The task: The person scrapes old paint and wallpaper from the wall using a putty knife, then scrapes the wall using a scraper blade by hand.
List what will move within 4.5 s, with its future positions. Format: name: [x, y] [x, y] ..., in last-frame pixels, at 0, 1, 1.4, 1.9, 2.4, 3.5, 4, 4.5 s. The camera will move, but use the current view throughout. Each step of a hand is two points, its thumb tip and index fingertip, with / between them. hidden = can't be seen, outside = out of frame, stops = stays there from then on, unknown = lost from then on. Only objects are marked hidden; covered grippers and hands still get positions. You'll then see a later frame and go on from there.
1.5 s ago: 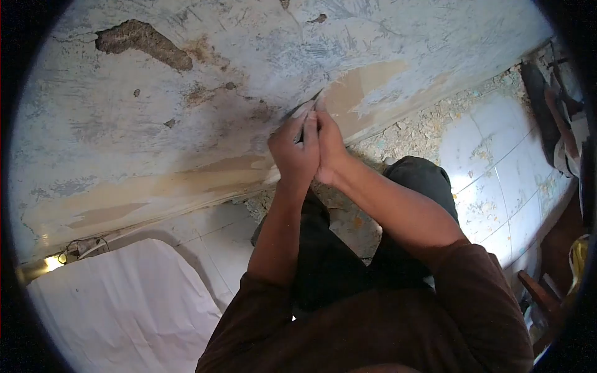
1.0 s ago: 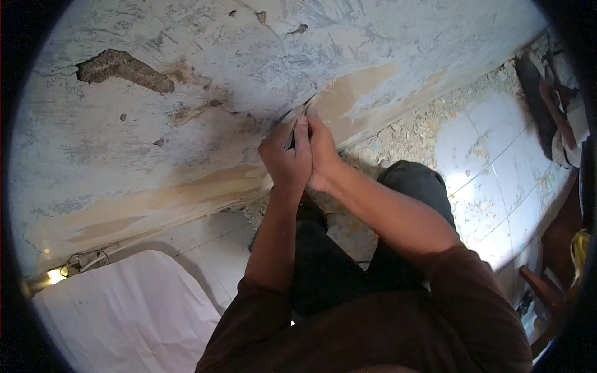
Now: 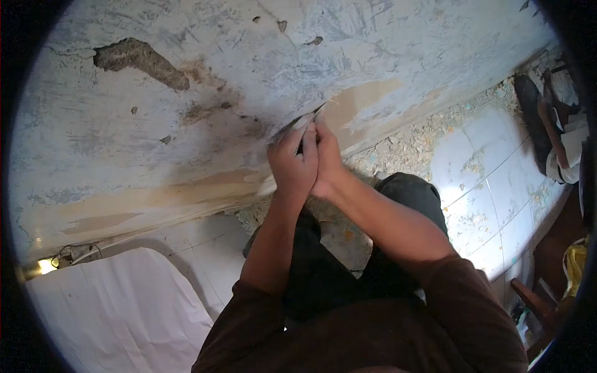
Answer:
metal putty knife: [311, 117] [307, 118] [309, 120] [316, 118] [306, 122] [287, 136] [303, 132] [278, 149]
left hand: [310, 127]/[309, 118] [308, 132]/[307, 118] [313, 131]/[312, 122] [317, 130]/[316, 124] [310, 132]/[310, 123] [290, 148]/[289, 137] [306, 143]/[305, 131] [280, 157]/[279, 148]
right hand: [317, 115]/[289, 123] [317, 116]/[294, 127] [319, 115]/[296, 127] [322, 118]/[301, 129] [319, 118]/[293, 131] [300, 131]/[274, 142] [311, 137]/[276, 147] [287, 141]/[253, 159]

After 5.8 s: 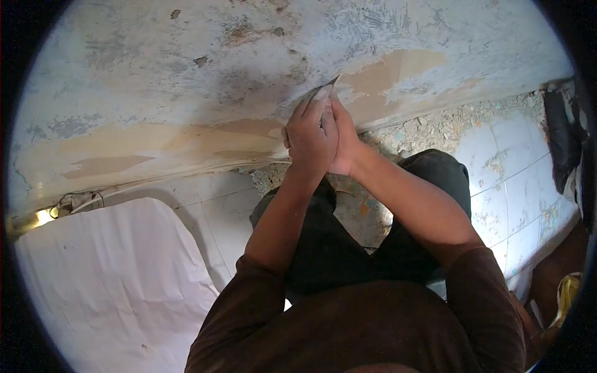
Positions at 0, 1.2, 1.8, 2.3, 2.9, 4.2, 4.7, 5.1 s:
right hand: [325, 92]/[297, 112] [327, 92]/[296, 113] [326, 92]/[297, 110] [322, 96]/[298, 113] [330, 93]/[299, 112] [338, 88]/[314, 96] [332, 89]/[308, 96] [332, 87]/[310, 95]

